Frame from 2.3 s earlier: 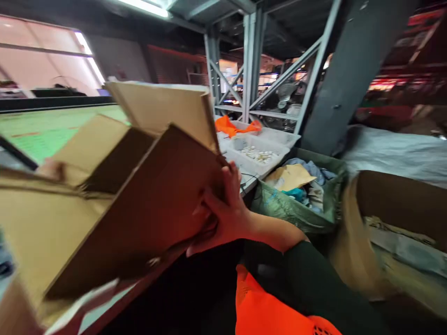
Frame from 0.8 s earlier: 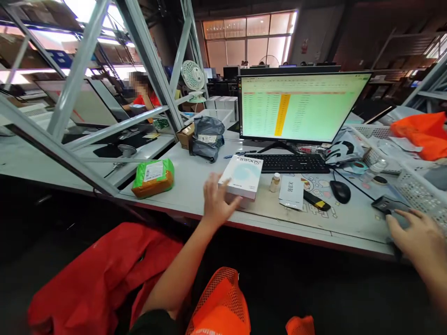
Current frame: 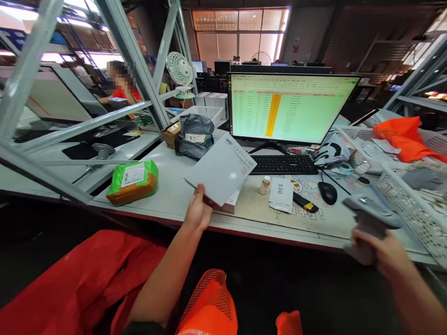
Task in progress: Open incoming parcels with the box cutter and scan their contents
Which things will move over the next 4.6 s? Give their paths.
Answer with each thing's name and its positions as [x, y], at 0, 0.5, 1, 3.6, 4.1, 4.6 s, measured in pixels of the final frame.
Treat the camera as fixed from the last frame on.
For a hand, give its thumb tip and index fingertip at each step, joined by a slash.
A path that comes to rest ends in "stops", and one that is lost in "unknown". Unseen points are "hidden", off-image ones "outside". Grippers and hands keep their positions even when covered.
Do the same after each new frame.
white Sbeauty product box: [221, 169] [238, 196] [251, 212] hidden hidden hidden
white Sbeauty product box: [228, 202] [228, 202] [228, 202] [219, 193] [221, 194] [203, 195]
grey barcode scanner: [369, 223] [345, 231] [331, 250] [373, 217] stops
left hand: [200, 179]/[208, 177] [225, 211]/[223, 199] [237, 229]/[232, 214] [191, 210]/[216, 201] [191, 211]/[214, 202] [195, 215]/[189, 200]
right hand: [361, 229]/[369, 231] [335, 235]/[338, 241] [317, 266]/[316, 252] unknown

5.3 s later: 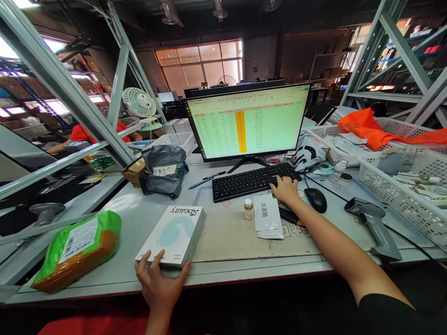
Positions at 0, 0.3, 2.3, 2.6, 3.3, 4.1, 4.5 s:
grey barcode scanner: [372, 225] [372, 225] [372, 225] [372, 225] [374, 222] [278, 261] [294, 266]
small white-capped bottle: [249, 209] [249, 209] [249, 209] [249, 209] [232, 207] [239, 212] [240, 213]
right hand: [272, 184]/[277, 177] [275, 183]/[280, 178] [277, 175]/[278, 171] [299, 181]/[296, 175] [359, 225]/[363, 229] [277, 280]/[284, 282] [288, 283]/[300, 298]

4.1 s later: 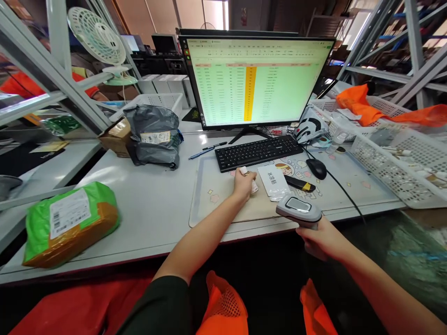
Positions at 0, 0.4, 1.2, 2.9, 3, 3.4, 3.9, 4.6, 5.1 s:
grey barcode scanner: [301, 214] [319, 214] [299, 214] [349, 181] stops
left hand: [257, 173]/[247, 171] [257, 174]/[248, 172] [258, 172]/[249, 171] [274, 186]/[274, 177] [274, 188]/[275, 180] [273, 189]/[276, 182] [272, 193]/[275, 186] stops
right hand: [295, 229]/[300, 231] [307, 230]/[316, 239] [296, 230]/[300, 230] [370, 140]/[369, 137] [309, 150]/[306, 147] [279, 151]/[280, 151] [281, 153]/[282, 150] [281, 153]/[282, 154] [282, 153]/[285, 148]

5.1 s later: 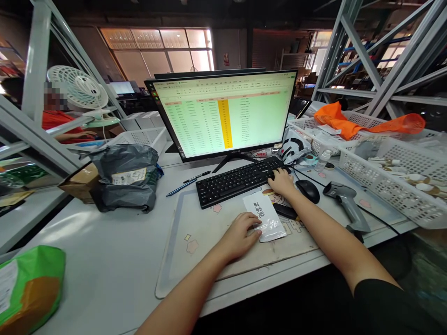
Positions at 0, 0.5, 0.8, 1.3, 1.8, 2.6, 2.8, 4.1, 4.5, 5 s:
grey barcode scanner: [347, 205] [347, 205] [347, 205] [347, 205] [347, 205] [347, 205] [347, 205] [344, 200] [357, 206] [357, 283]
white sachet: [264, 216] [264, 216] [264, 216] [264, 216] [264, 216] [264, 216] [264, 216] [264, 215] [263, 217] [251, 200]
left hand: [260, 232]/[263, 225] [259, 231]/[263, 225] [257, 227]/[260, 220] [264, 173]/[259, 168] [266, 171]/[259, 166] [262, 177]/[257, 170] [246, 198]/[243, 188] [271, 233]/[263, 210] [270, 234]/[266, 227] [235, 194]/[237, 198]
right hand: [270, 178]/[273, 171] [264, 179]/[267, 175] [264, 179]/[267, 175] [265, 178]/[266, 175] [266, 177]/[265, 177] [266, 181]/[265, 180] [265, 181]/[266, 181] [337, 197]/[344, 194] [345, 208]/[355, 208] [338, 287]/[326, 262]

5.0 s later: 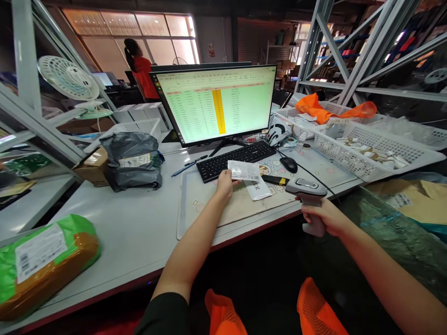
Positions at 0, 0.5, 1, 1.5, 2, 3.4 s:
grey barcode scanner: [307, 196] [290, 196] [289, 195] [296, 204] hidden [315, 170]
white sachet: [244, 171] [262, 186] [254, 175] [251, 173] [255, 184] [257, 189]
left hand: [231, 168]/[233, 171] [247, 170]/[247, 176] [264, 185]/[263, 194] [257, 185]/[258, 189] [252, 188]/[253, 189] [254, 193]/[247, 188]
right hand: [300, 207]/[296, 201] [283, 206]/[279, 200] [281, 206]/[281, 205] [291, 218]/[297, 220] unknown

